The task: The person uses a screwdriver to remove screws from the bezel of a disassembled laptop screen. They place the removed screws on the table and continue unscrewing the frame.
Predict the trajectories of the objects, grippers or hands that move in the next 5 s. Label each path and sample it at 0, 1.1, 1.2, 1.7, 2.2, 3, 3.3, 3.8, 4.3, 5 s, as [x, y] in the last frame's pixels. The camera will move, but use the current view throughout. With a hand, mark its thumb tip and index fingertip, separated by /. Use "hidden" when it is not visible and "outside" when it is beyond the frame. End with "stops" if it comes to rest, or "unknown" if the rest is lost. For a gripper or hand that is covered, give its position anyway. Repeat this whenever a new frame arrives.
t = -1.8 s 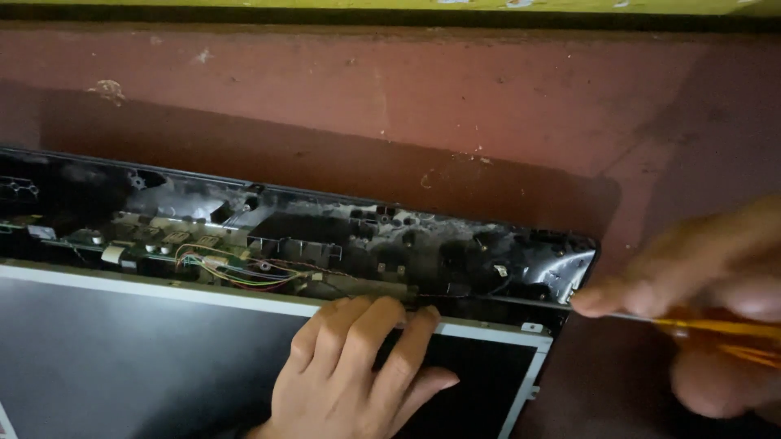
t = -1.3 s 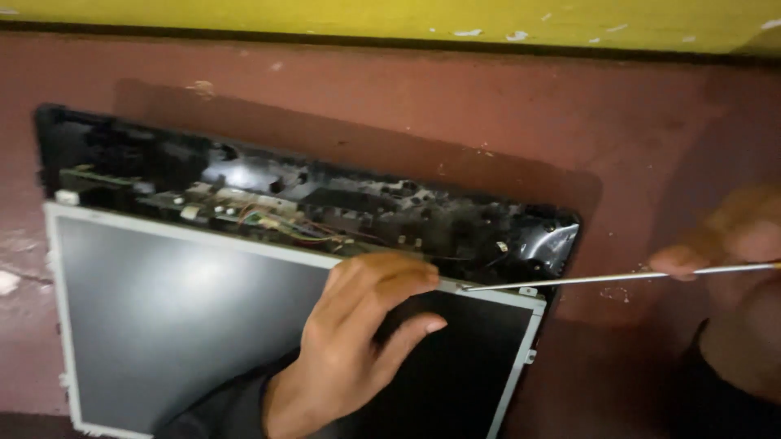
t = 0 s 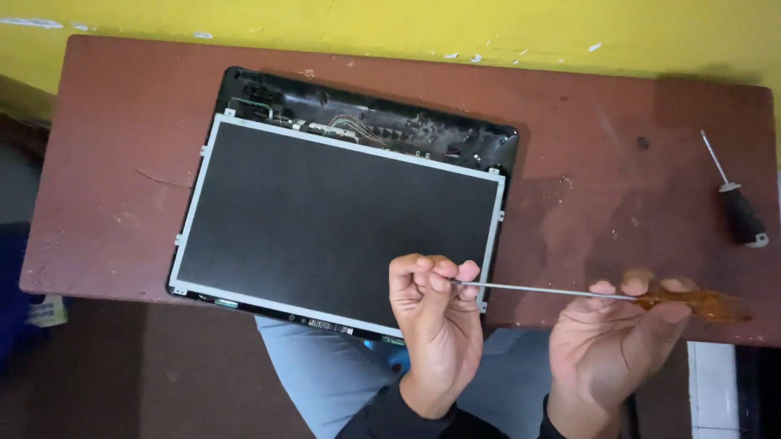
long orange-handled screwdriver: [622, 298] [615, 309] [610, 306] [604, 288] [657, 143] [586, 103] [584, 105] [582, 106] [577, 108] [568, 113]
tiny black screw: [454, 282] [457, 295] [458, 294] [448, 276] [520, 156] hidden hidden hidden hidden hidden
left hand: [437, 276]/[427, 270] [446, 292]/[418, 291] [448, 294]/[419, 290] [473, 316]/[412, 249] [512, 160]/[530, 152] [520, 166]/[523, 168] [520, 169]/[520, 172] [519, 171]/[517, 174] [518, 172]/[514, 174] [601, 91]/[608, 85]
right hand: [673, 312]/[673, 286] [661, 321]/[661, 299] [656, 318]/[653, 296] [654, 294]/[652, 278] [631, 126]/[675, 116] [552, 101]/[595, 83] [552, 103]/[596, 84] [548, 106]/[593, 89] [542, 112]/[587, 102] [543, 138]/[552, 117]

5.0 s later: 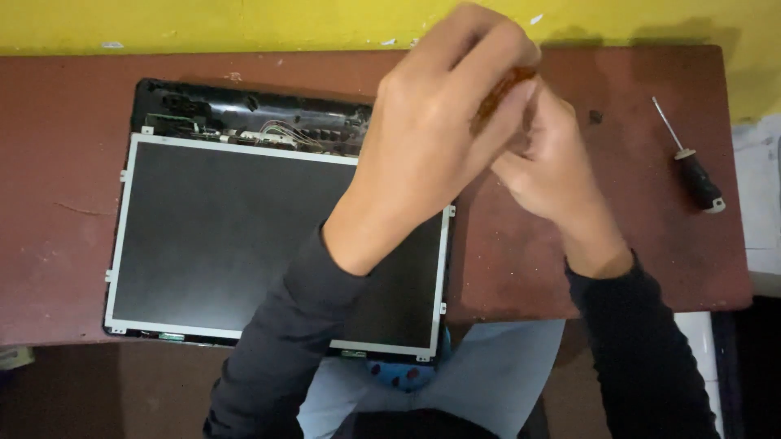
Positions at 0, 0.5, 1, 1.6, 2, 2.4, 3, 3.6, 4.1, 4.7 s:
long orange-handled screwdriver: [498, 100] [534, 91] [536, 107] hidden hidden hidden hidden hidden hidden hidden
left hand: [519, 76]/[522, 71] [548, 96]/[568, 58] [522, 107]/[561, 92] [519, 113]/[532, 103] [502, 125]/[529, 124] [483, 112]/[550, 63] [508, 115]/[511, 115] [489, 127]/[561, 113] [506, 120]/[544, 82] [503, 117]/[542, 120]
right hand: [484, 126]/[489, 103] [511, 123]/[508, 116] [492, 146]/[505, 149] [505, 136]/[523, 146] [499, 144]/[500, 132] [481, 135]/[499, 141] [490, 141]/[500, 149] [496, 144]/[498, 157] [500, 130]/[515, 146] [484, 133]/[510, 154]

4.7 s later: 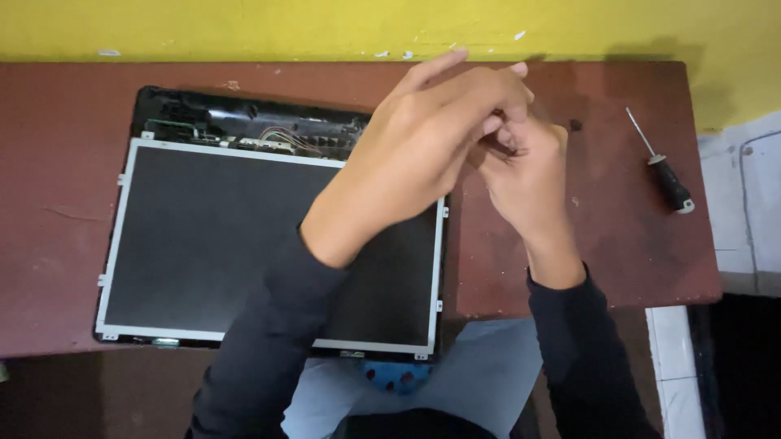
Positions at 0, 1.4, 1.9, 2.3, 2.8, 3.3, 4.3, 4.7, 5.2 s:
laptop screen assembly in black housing: [278, 222] [291, 278] [300, 282] [282, 263] [303, 237] [310, 233] [329, 209] stops
long orange-handled screwdriver: hidden [485, 281] [405, 143] [426, 146] [499, 210] [643, 278] [643, 246] stops
left hand: [481, 109]/[515, 110] [222, 366]/[152, 358] unknown
right hand: [465, 131]/[489, 149] [480, 287]/[496, 297] [367, 149]/[384, 140] [384, 145]/[404, 134] [467, 216]/[491, 200] [650, 259]/[643, 266] [649, 245]/[662, 230] stops

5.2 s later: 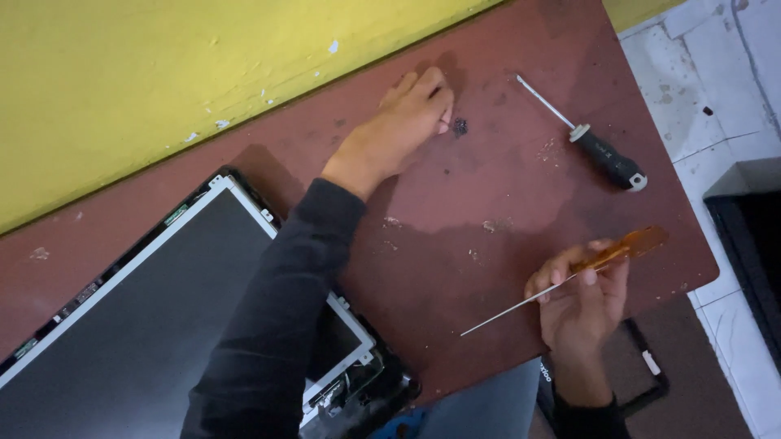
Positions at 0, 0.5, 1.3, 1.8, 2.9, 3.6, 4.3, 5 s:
long orange-handled screwdriver: [574, 276] [570, 264] [517, 376] outside outside [533, 375] [449, 341] [404, 331]
tiny black screw: hidden hidden hidden outside outside [375, 379] [350, 378] hidden
left hand: [432, 120]/[439, 124] [411, 143]/[406, 133] outside outside outside outside [404, 373]/[360, 334] [384, 349]/[369, 328]
right hand: [584, 266]/[590, 249] [583, 256]/[594, 233] [555, 376]/[558, 349] outside outside/[486, 420] [534, 364]/[583, 352] [423, 327]/[458, 313] [379, 332]/[407, 317]

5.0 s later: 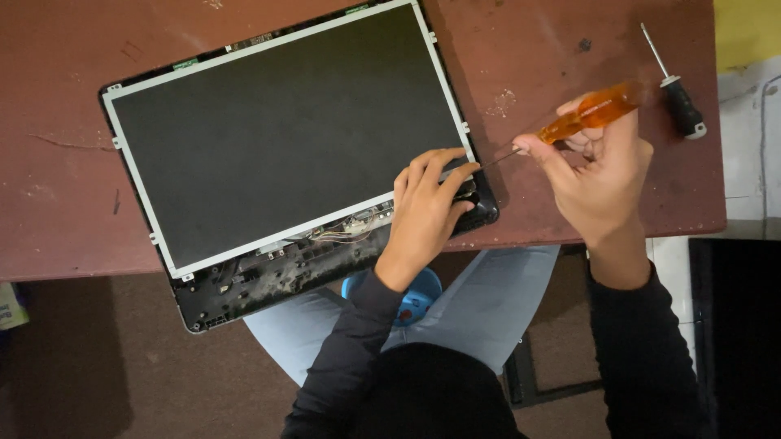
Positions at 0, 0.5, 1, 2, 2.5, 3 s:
long orange-handled screwdriver: [549, 134] [547, 130] [536, 134] [576, 137] [567, 122] [563, 147]
left hand: [464, 203]/[475, 167] [461, 198]/[473, 168] [461, 197]/[471, 170] [547, 132]/[614, 96] [598, 134]/[608, 90] [532, 119]/[602, 102]
right hand: [518, 140]/[567, 114] [515, 140]/[561, 114] [500, 150]/[548, 117] [525, 150]/[538, 147] [516, 164]/[529, 155] [510, 167]/[538, 149]

